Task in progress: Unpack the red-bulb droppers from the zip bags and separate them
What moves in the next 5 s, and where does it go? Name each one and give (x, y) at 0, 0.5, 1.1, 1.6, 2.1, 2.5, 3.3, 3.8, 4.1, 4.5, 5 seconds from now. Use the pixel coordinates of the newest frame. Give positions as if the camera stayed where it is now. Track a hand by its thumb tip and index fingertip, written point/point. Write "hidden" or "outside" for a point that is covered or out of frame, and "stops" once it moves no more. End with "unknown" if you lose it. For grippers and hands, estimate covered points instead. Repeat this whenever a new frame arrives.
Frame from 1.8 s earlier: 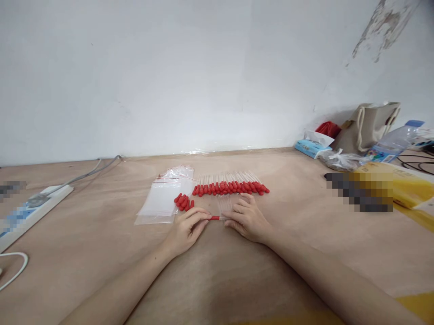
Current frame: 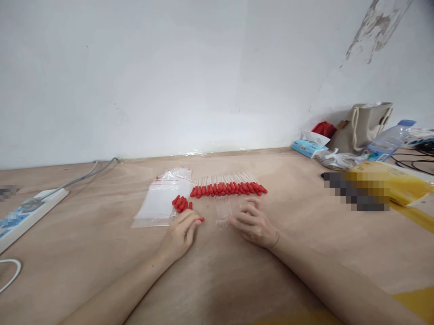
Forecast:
red rubber bulb: (201, 219) (180, 193) hidden hidden hidden hidden hidden hidden hidden hidden hidden
clear dropper tube: (234, 219) (236, 201) hidden hidden hidden hidden hidden hidden hidden hidden hidden
red rubber bulb: hidden hidden hidden hidden (189, 185) (207, 217) (213, 225) (214, 227) (212, 227) (200, 214) (176, 193)
clear dropper tube: hidden hidden hidden hidden (193, 175) (225, 212) (228, 225) (228, 227) (227, 226) (230, 207) (236, 204)
left hand: (197, 222)/(203, 225) (180, 197)/(179, 187) (191, 204)/(189, 202) (202, 192)/(195, 193) (189, 188)/(186, 190) (201, 222)/(202, 223) (210, 225)/(212, 227) (210, 227)/(214, 229) (207, 226)/(211, 229) (196, 217)/(203, 212) (176, 197)/(173, 193)
right hand: (236, 220)/(226, 220) (242, 204)/(239, 204) (234, 206)/(234, 204) (240, 203)/(239, 209) (237, 203)/(235, 201) (236, 208)/(232, 194) (225, 227)/(225, 225) (227, 226)/(222, 224) (231, 224)/(224, 225) (235, 209)/(231, 207) (242, 206)/(236, 203)

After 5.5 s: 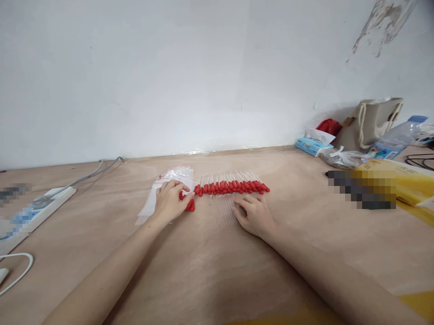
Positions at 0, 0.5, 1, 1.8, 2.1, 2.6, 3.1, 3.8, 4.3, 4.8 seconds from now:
red rubber bulb: hidden (197, 184) (199, 204) (215, 220) (215, 223) (216, 224) (215, 226) (173, 188) hidden hidden
clear dropper tube: hidden (202, 176) (213, 190) (229, 221) (230, 222) (230, 223) (229, 227) (240, 198) hidden hidden
left hand: (192, 192)/(189, 192) (196, 186)/(192, 191) (194, 211)/(193, 211) (214, 224)/(217, 216) (214, 222)/(214, 224) (212, 224)/(215, 226) (211, 227)/(215, 229) (173, 193)/(174, 185) (175, 193)/(174, 190) (200, 188)/(192, 191)
right hand: (236, 207)/(235, 204) (237, 204)/(236, 199) (241, 200)/(237, 191) (226, 221)/(224, 218) (228, 222)/(224, 221) (231, 222)/(224, 223) (229, 226)/(227, 225) (245, 200)/(242, 200) (233, 212)/(235, 203) (244, 198)/(242, 197)

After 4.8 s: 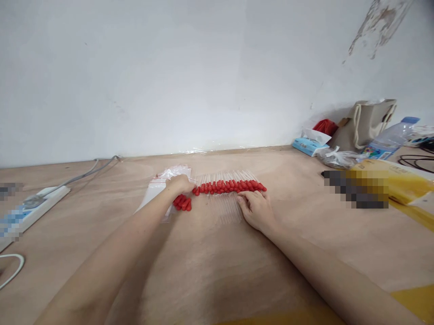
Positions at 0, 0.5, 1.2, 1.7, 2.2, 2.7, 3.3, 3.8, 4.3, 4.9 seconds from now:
red rubber bulb: hidden (193, 181) (212, 219) (212, 224) (209, 224) (174, 188) hidden hidden hidden hidden
clear dropper tube: hidden (199, 173) (226, 220) (226, 223) (224, 222) (236, 196) hidden hidden hidden hidden
red rubber bulb: hidden hidden (197, 191) (197, 191) (197, 191) (197, 191) (197, 191) (198, 189) (199, 213) (208, 216)
clear dropper tube: hidden hidden (201, 179) (201, 179) (201, 179) (201, 179) (201, 179) (202, 178) (219, 213) (225, 217)
left hand: (197, 187)/(189, 190) (190, 183)/(190, 184) (210, 222)/(214, 217) (210, 225)/(212, 227) (206, 225)/(211, 225) (173, 191)/(174, 183) (182, 193)/(180, 192) (200, 194)/(192, 195) (196, 216)/(196, 216) (204, 220)/(204, 218)
right hand: (241, 197)/(239, 197) (243, 195)/(241, 188) (223, 222)/(221, 220) (227, 223)/(222, 223) (231, 220)/(224, 223) (241, 203)/(237, 199) (232, 208)/(231, 203) (243, 199)/(238, 201) (236, 206)/(239, 183) (226, 219)/(222, 214)

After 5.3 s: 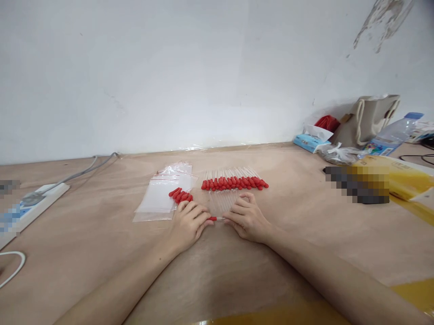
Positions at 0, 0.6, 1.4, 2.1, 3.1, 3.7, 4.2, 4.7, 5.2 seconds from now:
red rubber bulb: (212, 218) (191, 213) (176, 188) hidden hidden hidden hidden hidden hidden
clear dropper tube: (227, 218) (245, 202) (238, 199) hidden hidden hidden hidden hidden hidden
red rubber bulb: hidden hidden (204, 186) (204, 186) (211, 212) (214, 218) (213, 219) (170, 184) (176, 187)
clear dropper tube: hidden hidden hidden hidden (228, 213) (228, 219) (227, 220) (246, 193) (242, 197)
left hand: (212, 220)/(211, 218) (194, 216)/(198, 216) (176, 192)/(173, 190) (198, 188)/(194, 184) (207, 217)/(208, 213) (216, 219)/(215, 218) (212, 219)/(211, 223) (171, 188)/(174, 180) (177, 189)/(174, 187)
right hand: (226, 219)/(223, 218) (243, 204)/(237, 202) (238, 200)/(233, 197) (247, 188)/(243, 195) (232, 210)/(230, 193) (225, 219)/(223, 217) (230, 219)/(223, 219) (250, 197)/(245, 192) (246, 199)/(240, 194)

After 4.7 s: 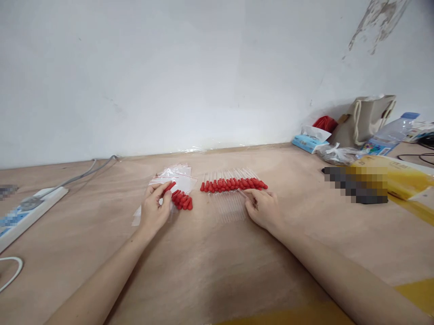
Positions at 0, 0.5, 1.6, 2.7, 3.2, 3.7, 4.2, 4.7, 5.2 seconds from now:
red rubber bulb: hidden hidden (203, 185) (210, 216) (212, 220) (186, 195) (173, 191) hidden hidden
clear dropper tube: hidden hidden hidden (226, 215) (227, 220) (242, 191) (244, 203) hidden hidden
red rubber bulb: hidden hidden hidden (200, 187) (200, 187) (200, 187) (200, 187) (202, 183) (198, 172)
left hand: (170, 191)/(173, 182) (176, 192)/(173, 190) (202, 183)/(197, 188) (211, 220)/(212, 215) (210, 222)/(211, 223) (183, 199)/(187, 196) (177, 193)/(175, 189) (203, 185)/(195, 185) (200, 176)/(195, 181)
right hand: (250, 199)/(244, 194) (246, 201)/(240, 196) (247, 193)/(241, 192) (226, 219)/(223, 212) (230, 219)/(227, 219) (247, 196)/(244, 196) (247, 200)/(247, 200) (247, 192)/(245, 199) (250, 191)/(247, 190)

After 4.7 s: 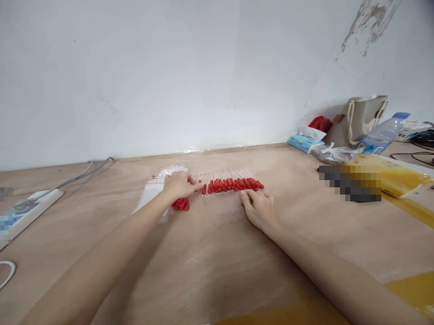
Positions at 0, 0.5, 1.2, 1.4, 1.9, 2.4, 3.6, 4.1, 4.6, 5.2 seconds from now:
red rubber bulb: (198, 183) (194, 173) (206, 220) (208, 222) (209, 224) (191, 207) (175, 188) hidden hidden (174, 189)
clear dropper tube: hidden (196, 162) (223, 219) (223, 221) (224, 224) (240, 207) (239, 204) hidden hidden hidden
red-bulb dropper: hidden (196, 184) (196, 184) (196, 184) (196, 184) (196, 184) (196, 184) (197, 183) (196, 189) (206, 228)
left hand: (200, 185)/(192, 186) (197, 177)/(192, 182) (206, 222)/(201, 223) (210, 225)/(211, 218) (209, 224)/(208, 226) (190, 211)/(195, 209) (178, 180)/(172, 187) (195, 188)/(188, 189) (189, 195)/(186, 197) (206, 230)/(206, 222)
right hand: (243, 192)/(241, 199) (246, 191)/(243, 191) (221, 222)/(218, 215) (221, 221)/(220, 220) (225, 223)/(221, 222) (239, 203)/(234, 205) (246, 203)/(240, 198) (248, 198)/(243, 196) (242, 197)/(245, 179) (219, 226)/(216, 223)

